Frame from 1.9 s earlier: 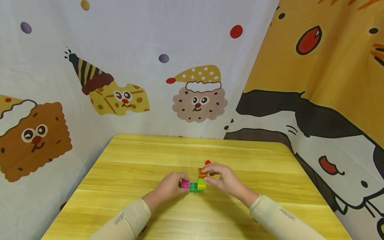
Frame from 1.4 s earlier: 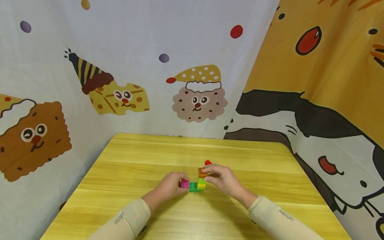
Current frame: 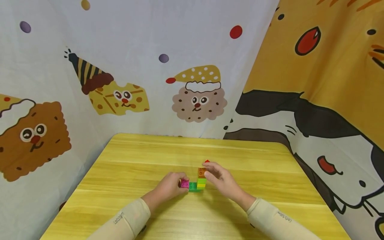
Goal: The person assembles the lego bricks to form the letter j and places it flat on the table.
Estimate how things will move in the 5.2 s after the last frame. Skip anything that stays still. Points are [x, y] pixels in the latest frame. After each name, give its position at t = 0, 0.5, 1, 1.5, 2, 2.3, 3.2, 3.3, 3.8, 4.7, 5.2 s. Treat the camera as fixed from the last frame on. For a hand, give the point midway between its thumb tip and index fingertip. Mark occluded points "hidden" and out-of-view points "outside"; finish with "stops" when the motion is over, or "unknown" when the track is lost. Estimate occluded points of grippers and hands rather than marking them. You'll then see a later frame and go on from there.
right hand: [204, 170] [202, 169] [201, 170] [202, 171] [201, 170] [202, 170] [207, 166] [208, 165] [211, 166] [216, 166] [206, 176]

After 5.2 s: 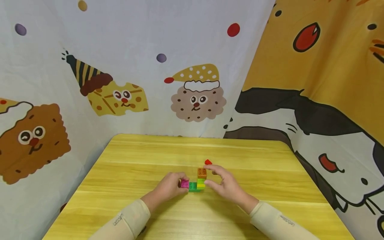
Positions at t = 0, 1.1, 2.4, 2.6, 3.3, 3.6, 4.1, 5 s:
left hand: [189, 188] [188, 190] [188, 190] [188, 190] [188, 189] [188, 189] [190, 192] [192, 197]
right hand: [205, 176] [202, 178] [202, 174] [202, 173] [202, 169] [202, 168] [203, 168] [202, 174]

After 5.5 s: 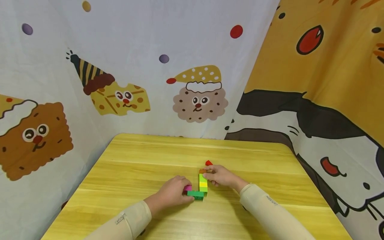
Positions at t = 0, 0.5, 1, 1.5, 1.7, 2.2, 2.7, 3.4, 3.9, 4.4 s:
right hand: [203, 174] [204, 174] [204, 174] [205, 173] [206, 172] [210, 167] [210, 167] [210, 164] [208, 164] [207, 166]

